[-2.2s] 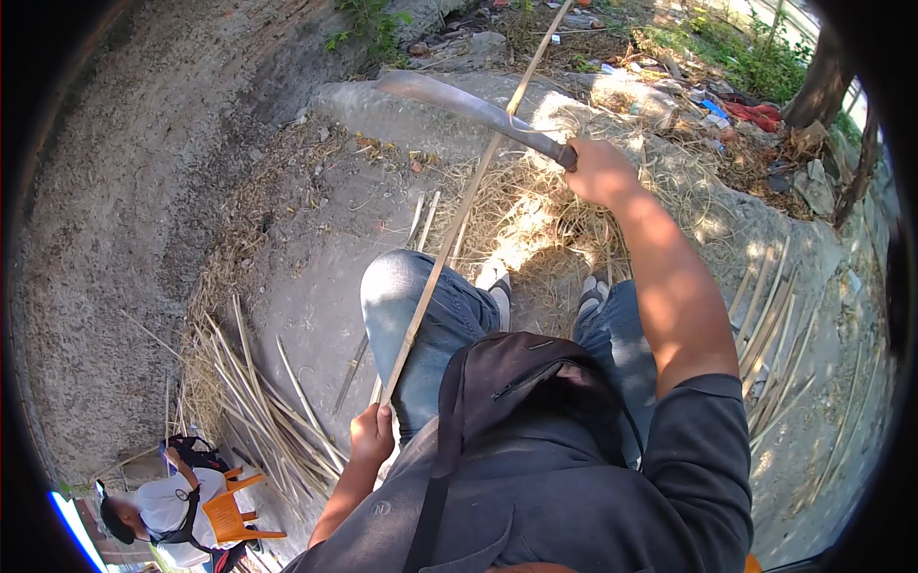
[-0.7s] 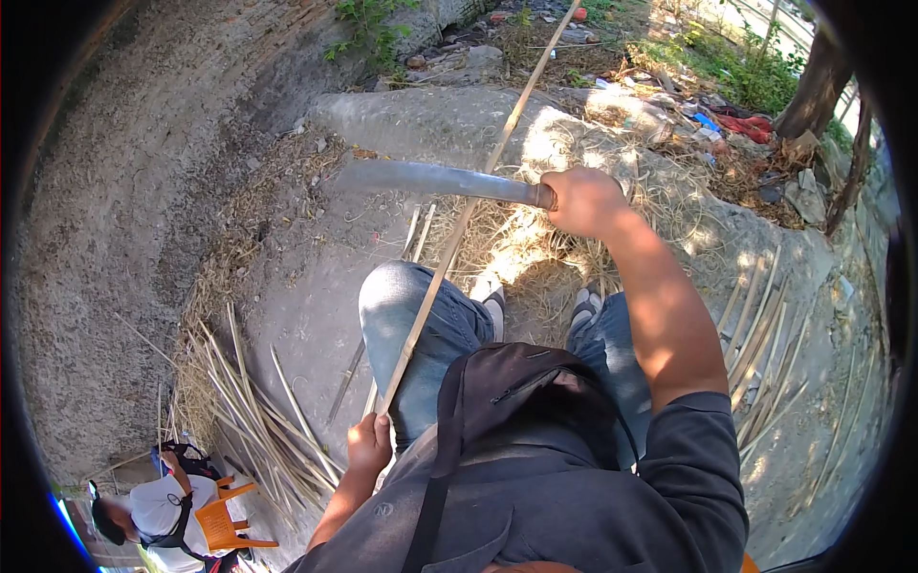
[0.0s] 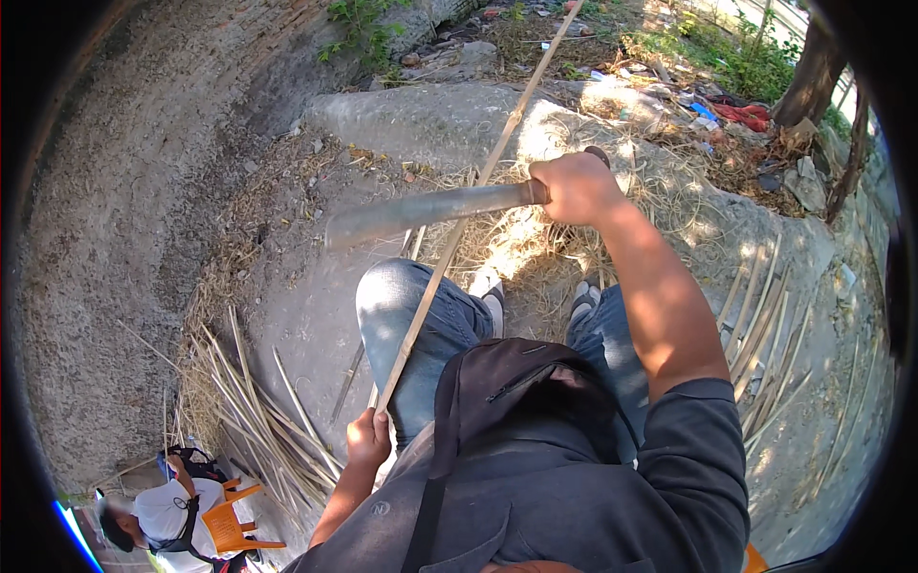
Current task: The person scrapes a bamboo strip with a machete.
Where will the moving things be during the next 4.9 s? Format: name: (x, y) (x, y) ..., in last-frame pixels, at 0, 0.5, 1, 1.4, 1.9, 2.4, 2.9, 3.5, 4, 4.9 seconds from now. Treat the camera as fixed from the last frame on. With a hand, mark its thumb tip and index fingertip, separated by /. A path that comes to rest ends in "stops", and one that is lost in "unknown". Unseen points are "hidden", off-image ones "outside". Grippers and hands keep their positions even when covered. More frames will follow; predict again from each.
machete with wooden handle: (466, 201) (457, 240) (543, 81) (499, 117) (459, 230) (450, 254) (468, 214) (491, 142) (495, 135) (463, 226)
long bamboo strip: (458, 231) (471, 213) (471, 202) (465, 207) (465, 206) (459, 212) (463, 199) stops
left hand: (388, 409)/(382, 424) (385, 407)/(382, 423) (386, 407)/(382, 423) (381, 405)/(382, 421) (374, 404)/(380, 426) (372, 404)/(380, 431) (374, 407)/(380, 431) (372, 403)/(379, 430) stops
right hand: (557, 200)/(550, 192) (544, 206)/(538, 197) (594, 157)/(597, 150) (578, 169)/(576, 160) (548, 219)/(537, 210) (535, 228)/(523, 223) (548, 212)/(540, 208) (577, 175)/(574, 166) (572, 176)/(571, 169) (547, 218)/(537, 208)

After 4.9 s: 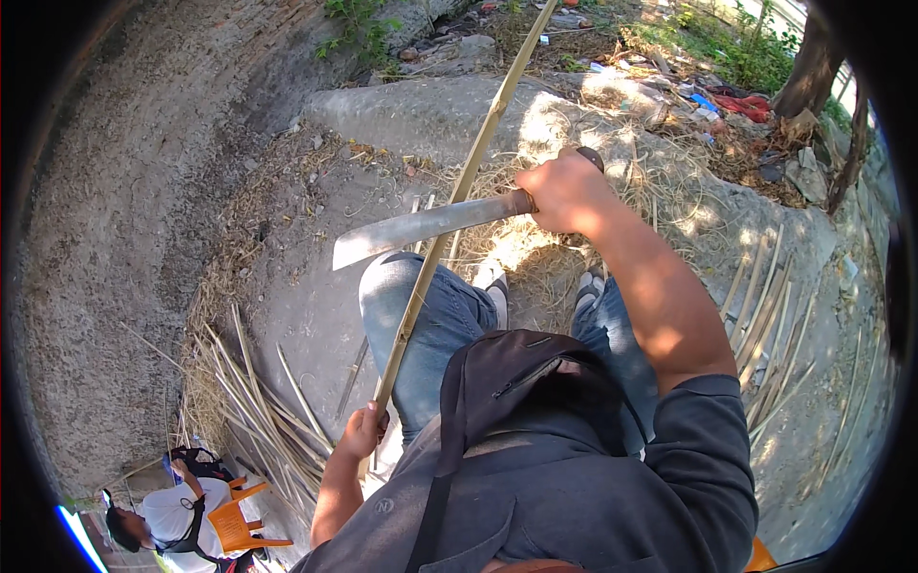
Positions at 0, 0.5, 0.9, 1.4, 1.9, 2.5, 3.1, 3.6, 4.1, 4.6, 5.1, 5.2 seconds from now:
machete with wooden handle: (462, 216) (470, 166) (493, 119) (498, 126) (518, 133) (453, 222) (469, 176) (588, 65) (534, 40) (513, 38) (481, 60) (479, 63)
long bamboo strip: (459, 195) (453, 201) (460, 205) (459, 206) (467, 205) (462, 194) (460, 198) (475, 189) (486, 178) (495, 176) (481, 186) (489, 193)
left hand: (371, 396)/(383, 427) (371, 397)/(384, 427) (375, 396)/(385, 423) (369, 397)/(382, 425) (374, 402)/(381, 417) (399, 412)/(384, 426) (403, 412)/(386, 423) (399, 411)/(386, 419) (402, 415)/(389, 425) (398, 411)/(382, 414) (397, 422)/(371, 397) (396, 420)/(365, 384)
right hand: (547, 205)/(536, 196) (548, 184)/(542, 176) (570, 162)/(568, 153) (578, 166)/(577, 150) (596, 154)/(604, 147) (533, 197)/(536, 183) (554, 180)/(557, 168) (606, 137)/(615, 139) (550, 131)/(569, 139) (519, 143)/(524, 138) (512, 165)/(516, 168) (515, 169)/(517, 170)

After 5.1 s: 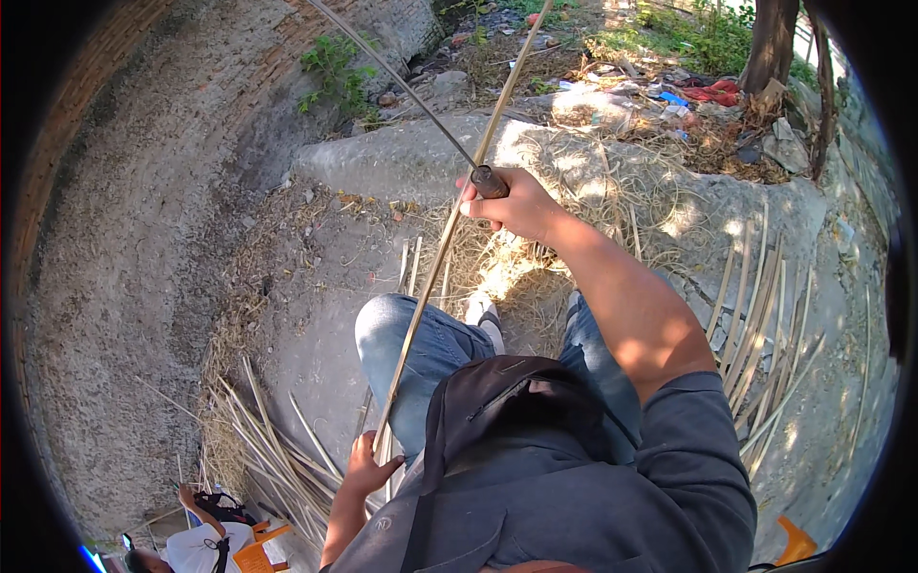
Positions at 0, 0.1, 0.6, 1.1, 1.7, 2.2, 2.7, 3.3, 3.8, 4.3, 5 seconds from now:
machete with wooden handle: (426, 110) (424, 113) (398, 137) (426, 156) (422, 204) (426, 255) (436, 249) (437, 245) (447, 195) (455, 178) (427, 262)
long bamboo strip: (450, 226) (451, 233) (447, 235) (458, 230) (415, 239) (427, 277) (428, 282) (431, 273) (437, 265) (436, 256) (435, 240)
left hand: (401, 454)/(375, 432) (399, 452)/(367, 420) (412, 383)/(395, 373) (396, 379)/(400, 386) (372, 399)/(383, 408) (384, 404)/(388, 413) stops
right hand: (467, 205)/(473, 206) (471, 208)/(475, 207) (465, 224)/(467, 217) (491, 209)/(497, 197) (498, 228)/(508, 213) (502, 248)/(496, 241) (501, 237)/(501, 229) (509, 240)/(505, 234) (517, 217)/(516, 207) (521, 216)/(521, 207) (507, 247)/(501, 238)

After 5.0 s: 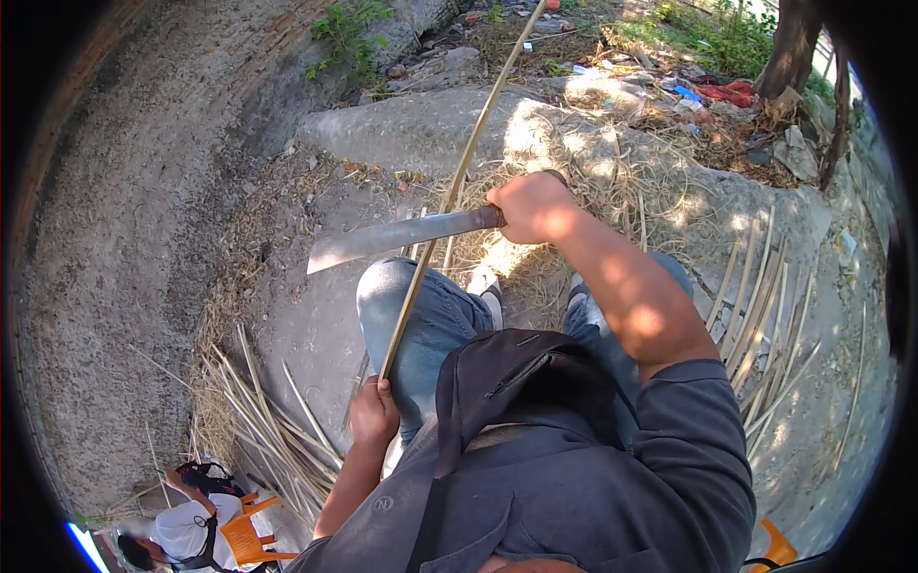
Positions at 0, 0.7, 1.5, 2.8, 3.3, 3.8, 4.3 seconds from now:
machete with wooden handle: (438, 226) (461, 150) (449, 199) (499, 106) (530, 90) (456, 216) (472, 208)
long bamboo strip: (446, 206) (448, 203) (455, 184) (452, 200) (463, 200) (441, 234) (459, 233)
left hand: (385, 375)/(386, 379) (387, 375)/(386, 377) (384, 377)/(383, 376) (380, 374)/(382, 381) (377, 385)/(380, 386) (365, 412)/(368, 414) (368, 414)/(369, 414)
right hand: (521, 216)/(514, 208) (541, 185)/(539, 178) (536, 195)/(533, 189) (558, 161)/(559, 158) (569, 153)/(574, 151) (532, 205)/(526, 198) (550, 196)/(543, 192)

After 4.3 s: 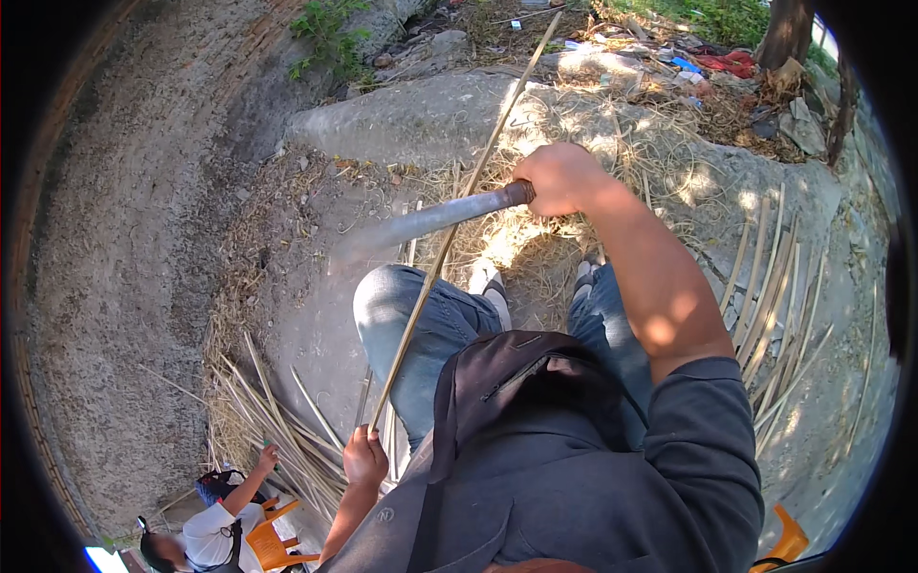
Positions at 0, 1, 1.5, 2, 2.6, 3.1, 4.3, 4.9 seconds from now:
machete with wooden handle: (459, 211) (509, 94) (444, 217) (435, 210) (482, 113) (452, 185) (455, 183) (437, 243)
right hand: (543, 191)/(535, 187) (565, 152)/(566, 145) (529, 202)/(526, 192) (516, 194)/(512, 186) (554, 153)/(553, 147) (535, 170)/(533, 158) (539, 181)/(533, 173) (518, 199)/(510, 190)

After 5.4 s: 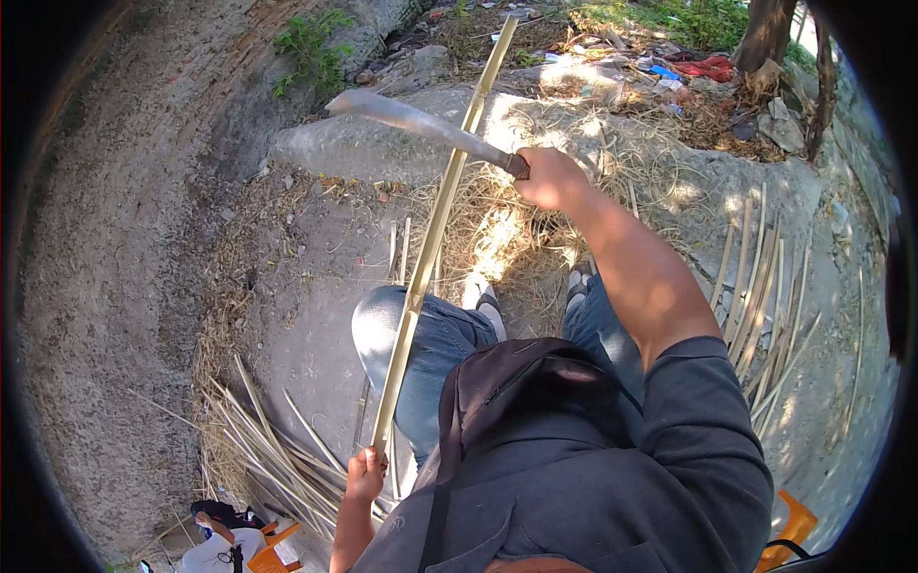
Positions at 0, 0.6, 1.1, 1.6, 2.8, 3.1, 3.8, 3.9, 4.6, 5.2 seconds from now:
machete with wooden handle: (452, 135) (566, 87) (563, 77) (420, 157) (410, 260) (554, 61) (587, 45) (573, 52) (541, 74) (546, 70)
long bamboo strip: (435, 229) (452, 220) (414, 215) (396, 217) (412, 226) (403, 228) (468, 172) (502, 159) (487, 179) (468, 211)
left hand: (371, 446)/(385, 462) (372, 444)/(382, 461) (360, 429)/(380, 446) (386, 334)/(400, 357) (377, 330)/(404, 365) (367, 364)/(395, 396) (405, 356)/(420, 370) (412, 357)/(422, 370) (391, 435)/(349, 419) (400, 443)/(385, 446)
right hand: (525, 185)/(526, 174) (582, 146)/(588, 148) (557, 132)/(565, 136) (512, 182)/(515, 166) (486, 208)/(483, 193) (549, 132)/(557, 132) (528, 105)/(541, 119) (524, 114)/(533, 124) (506, 136)/(515, 142) (541, 132)/(550, 134)

